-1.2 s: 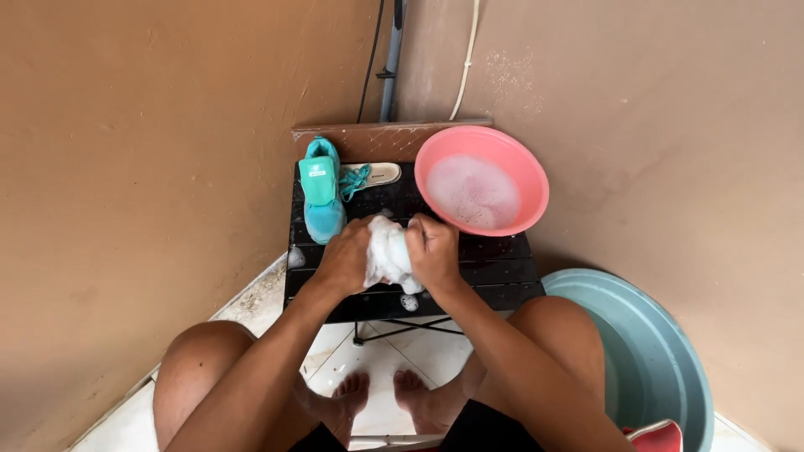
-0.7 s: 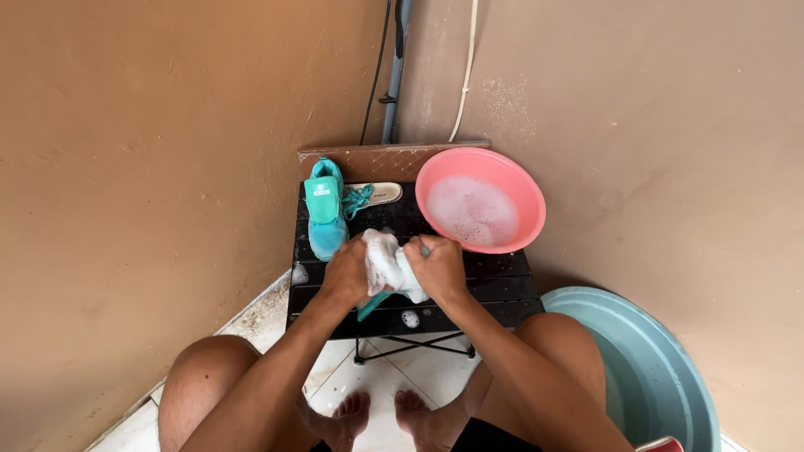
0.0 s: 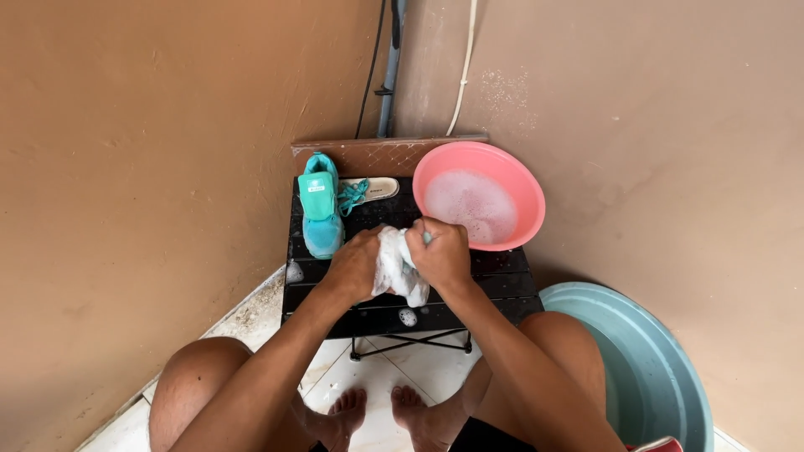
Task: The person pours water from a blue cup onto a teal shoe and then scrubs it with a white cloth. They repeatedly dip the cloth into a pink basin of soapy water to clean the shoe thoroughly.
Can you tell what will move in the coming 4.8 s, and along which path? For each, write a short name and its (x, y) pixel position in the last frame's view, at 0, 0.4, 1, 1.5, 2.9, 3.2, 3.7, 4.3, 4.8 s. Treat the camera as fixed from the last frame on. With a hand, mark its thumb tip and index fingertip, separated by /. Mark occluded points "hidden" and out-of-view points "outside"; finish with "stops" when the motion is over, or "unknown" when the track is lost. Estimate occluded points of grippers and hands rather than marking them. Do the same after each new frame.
soapy teal shoe: (392, 267) (387, 270) (395, 271) (394, 276) (398, 274) (399, 274) (388, 270) (414, 280) (427, 288)
white cleaning cloth: (408, 247) (404, 257) (415, 250) (417, 251) (418, 256) (419, 249) (399, 254) (454, 216) (463, 219)
left hand: (399, 259)/(400, 249) (394, 262)/(393, 251) (397, 267)/(396, 229) (401, 276)/(398, 237) (412, 292)/(404, 251) (409, 289)/(403, 249) (401, 286)/(393, 238) (401, 304)/(394, 250) (433, 295)/(428, 261)
right hand: (419, 224)/(429, 251) (415, 233)/(420, 261) (425, 208)/(426, 247) (417, 215)/(418, 242) (432, 228)/(428, 239) (434, 219)/(429, 232) (403, 245)/(404, 263) (449, 207)/(461, 213) (456, 215)/(466, 209)

